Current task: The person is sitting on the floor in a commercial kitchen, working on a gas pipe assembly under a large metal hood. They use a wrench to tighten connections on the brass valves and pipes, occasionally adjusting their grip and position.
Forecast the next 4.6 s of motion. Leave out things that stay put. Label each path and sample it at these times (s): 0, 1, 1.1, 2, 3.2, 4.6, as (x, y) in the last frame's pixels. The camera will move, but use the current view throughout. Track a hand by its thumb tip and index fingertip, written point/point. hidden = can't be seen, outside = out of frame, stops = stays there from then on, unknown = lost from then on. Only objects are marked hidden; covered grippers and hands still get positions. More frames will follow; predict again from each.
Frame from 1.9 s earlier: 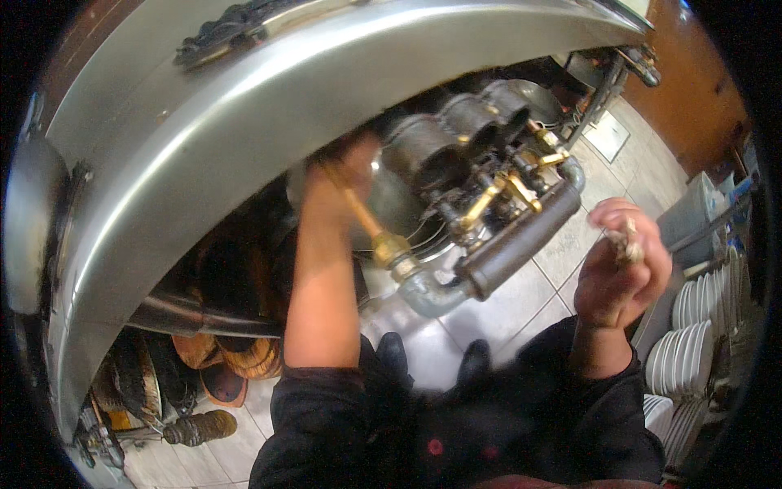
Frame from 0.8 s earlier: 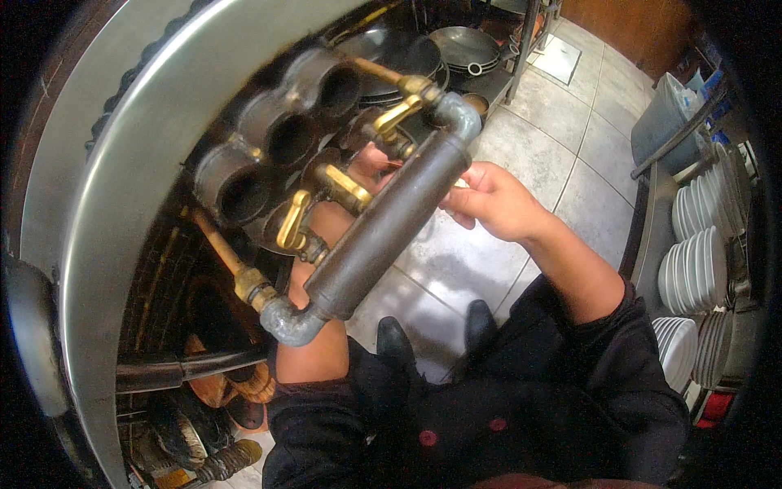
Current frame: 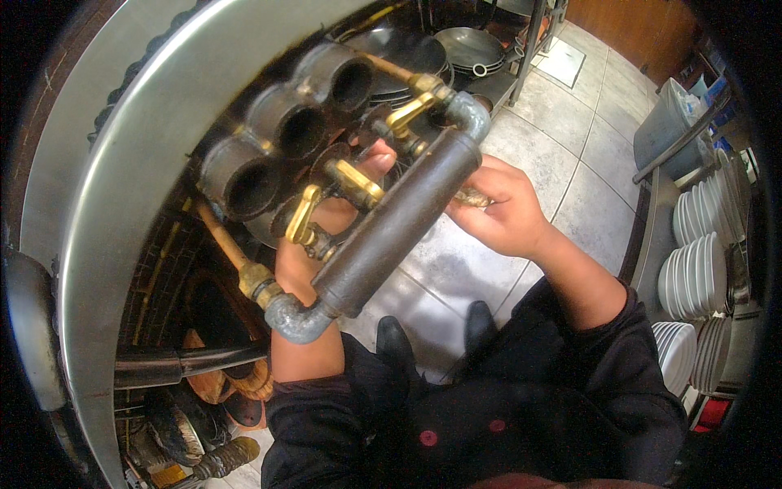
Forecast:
small crumpled paper wad: (473, 198) (565, 153) (583, 144) (487, 154) (487, 157) (484, 159)
left hand: (404, 203)/(402, 178) (308, 179)/(293, 156) (298, 171)/(283, 150) (334, 139)/(333, 115) (249, 131)/(287, 103) (298, 132)/(290, 113)
right hand: (450, 207)/(449, 189) (527, 156)/(524, 137) (539, 176)/(542, 147) (476, 196)/(471, 170) (474, 199)/(466, 172) (471, 201)/(466, 176)

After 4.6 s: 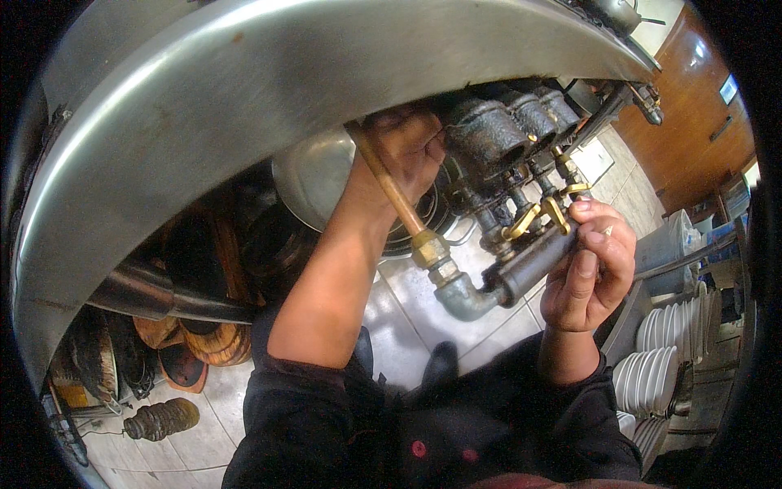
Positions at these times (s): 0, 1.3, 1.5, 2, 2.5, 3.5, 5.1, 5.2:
left hand: (438, 124)/(433, 102) (413, 100)/(442, 91) (438, 114)/(442, 92) (422, 108)/(442, 91) (428, 113)/(432, 91) (438, 115)/(439, 90) stops

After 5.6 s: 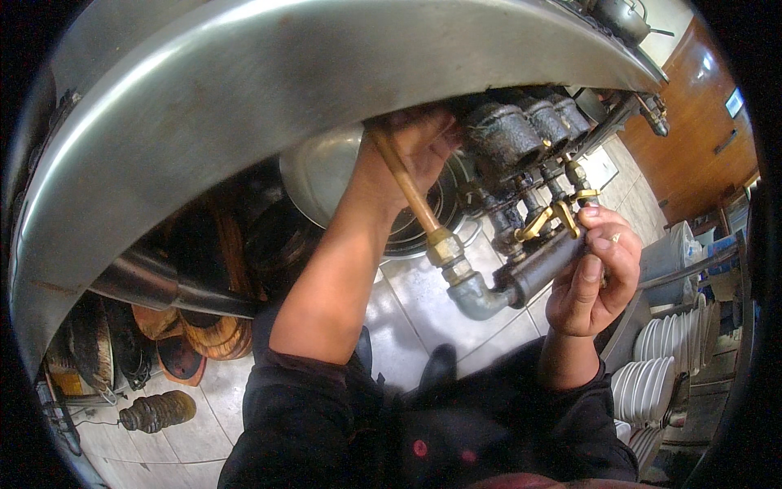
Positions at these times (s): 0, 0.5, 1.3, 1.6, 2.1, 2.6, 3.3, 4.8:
left hand: (446, 114)/(448, 93) (447, 122)/(449, 97) (450, 121)/(448, 96) (448, 122)/(448, 96) (448, 124)/(450, 95) (450, 120)/(449, 94) (452, 119)/(447, 92) (488, 158)/(487, 120)

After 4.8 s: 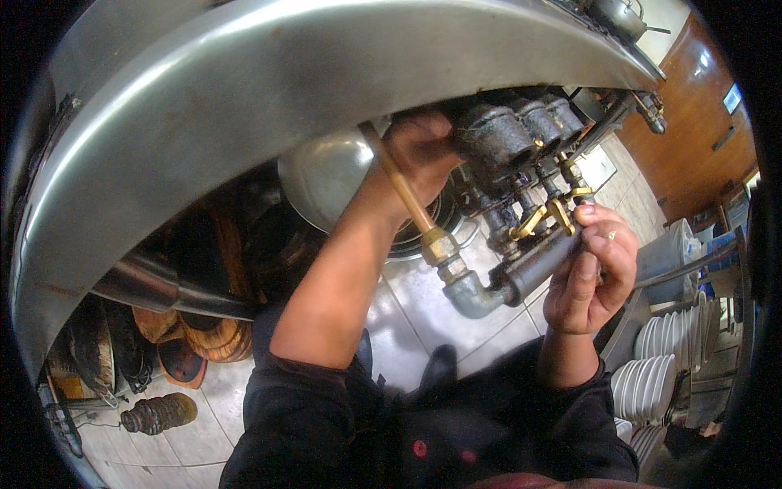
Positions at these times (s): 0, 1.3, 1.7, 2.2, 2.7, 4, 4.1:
small crumpled paper wad: (611, 236) (629, 254) (587, 235) (570, 248) hidden (523, 238) (524, 238)
left hand: (482, 159)/(482, 121) (448, 175)/(460, 149) (424, 137)/(428, 124) (395, 154)/(399, 142) (388, 154)/(391, 144) (502, 232)/(505, 226) (504, 231)/(506, 226)
right hand: (584, 258)/(591, 240) (627, 267)/(640, 237) (601, 216)/(588, 205) (594, 230)/(559, 217) (566, 219)/(533, 216) (510, 244)/(504, 246) (511, 244)/(506, 247)

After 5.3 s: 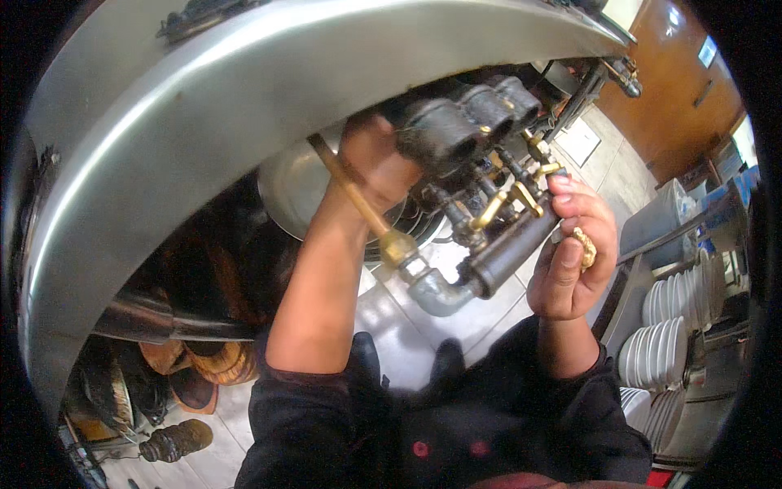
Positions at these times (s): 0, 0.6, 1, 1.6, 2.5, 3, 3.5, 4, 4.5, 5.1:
left hand: (431, 131)/(437, 116) (428, 135)/(432, 116) (377, 109)/(392, 89) (380, 112)/(405, 95) (391, 107)/(400, 93) (389, 108)/(398, 91) (447, 151)/(457, 119) (463, 143)/(453, 120) (460, 152)/(455, 143) (443, 146)/(427, 120)
right hand: (569, 246)/(565, 223) (569, 244)/(561, 218) (568, 244)/(563, 217) (569, 245)/(563, 221) (574, 247)/(562, 220) (576, 246)/(564, 220) (571, 246)/(565, 222) (588, 240)/(580, 205) (585, 240)/(576, 206) (575, 241)/(568, 219)

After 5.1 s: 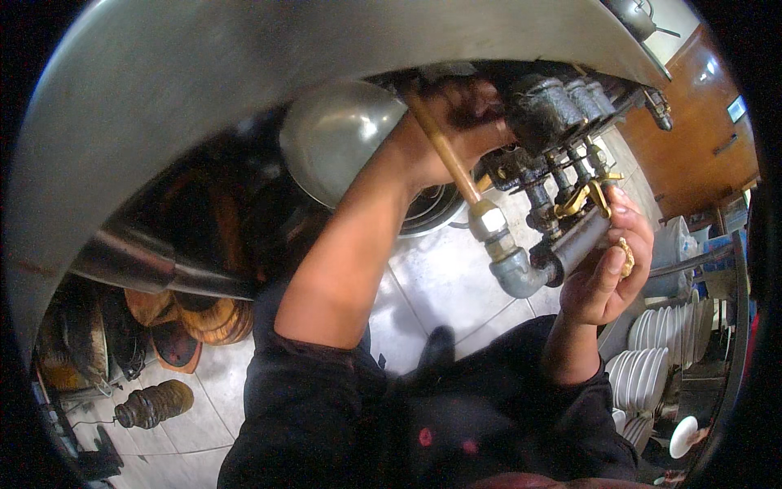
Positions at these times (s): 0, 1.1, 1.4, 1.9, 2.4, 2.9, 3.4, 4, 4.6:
small crumpled paper wad: (626, 257) (628, 263) (614, 219) (546, 224) (635, 228) (605, 250) hidden hidden hidden
left hand: (505, 132)/(492, 104) (443, 104)/(454, 87) (485, 148)/(486, 138) (527, 213)/(523, 209) (501, 135)/(498, 125) (500, 130)/(499, 104) (514, 143)/(523, 115) (505, 125)/(519, 99) (532, 133)/(529, 115)
right hand: (618, 252)/(612, 231) (617, 261)/(615, 229) (608, 214)/(611, 197) (556, 214)/(536, 217) (623, 215)/(615, 206) (620, 257)/(614, 232) (622, 260)/(612, 229) (622, 258)/(612, 228) (628, 261)/(617, 230)

